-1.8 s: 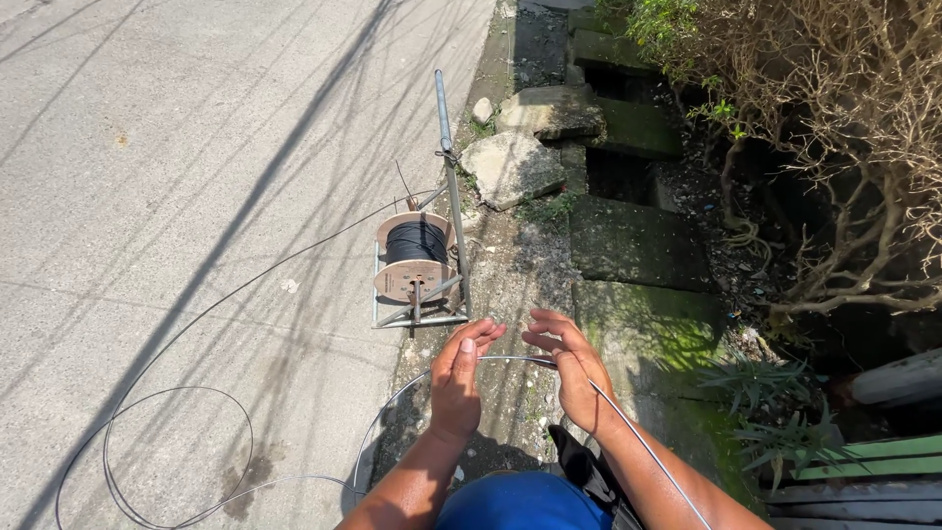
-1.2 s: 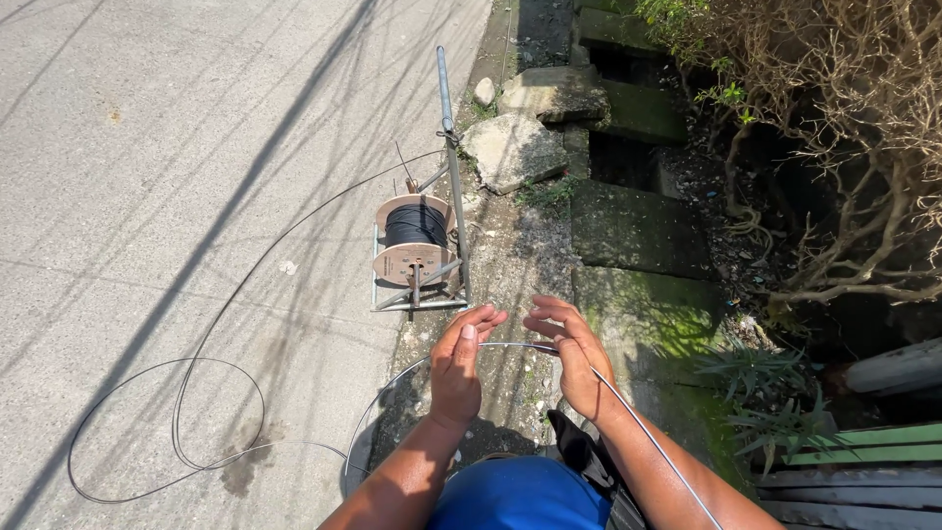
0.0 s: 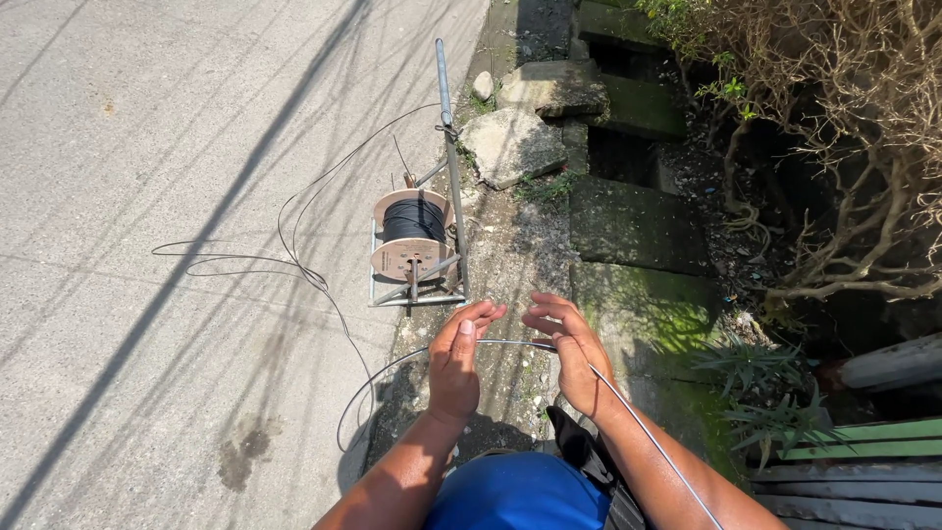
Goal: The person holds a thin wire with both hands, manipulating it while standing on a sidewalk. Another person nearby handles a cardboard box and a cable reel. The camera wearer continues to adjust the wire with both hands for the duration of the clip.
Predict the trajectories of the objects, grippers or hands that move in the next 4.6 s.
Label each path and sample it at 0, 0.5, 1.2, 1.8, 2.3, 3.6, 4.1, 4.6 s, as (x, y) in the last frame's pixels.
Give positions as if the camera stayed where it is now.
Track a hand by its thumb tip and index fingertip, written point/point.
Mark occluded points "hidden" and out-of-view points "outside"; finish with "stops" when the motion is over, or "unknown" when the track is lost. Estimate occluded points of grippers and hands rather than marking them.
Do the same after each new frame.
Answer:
thin black cable: (508, 342) (499, 339) (406, 335) (395, 346) (330, 323) (406, 248) (381, 303) (367, 291)
left hand: (465, 320)/(490, 304) (448, 314)/(474, 297) (181, 316)/(186, 304) (206, 356)/(206, 360) (38, 202)/(83, 219) (268, 80)/(285, 72) (195, 224)/(208, 207) (200, 203)/(210, 201)
right hand: (560, 338)/(534, 310) (558, 341)/(531, 314) (566, 338)/(538, 314) (570, 337)/(543, 315) (563, 338)/(535, 316) (568, 327)/(539, 303) (554, 334)/(522, 312) (527, 330)/(493, 321)

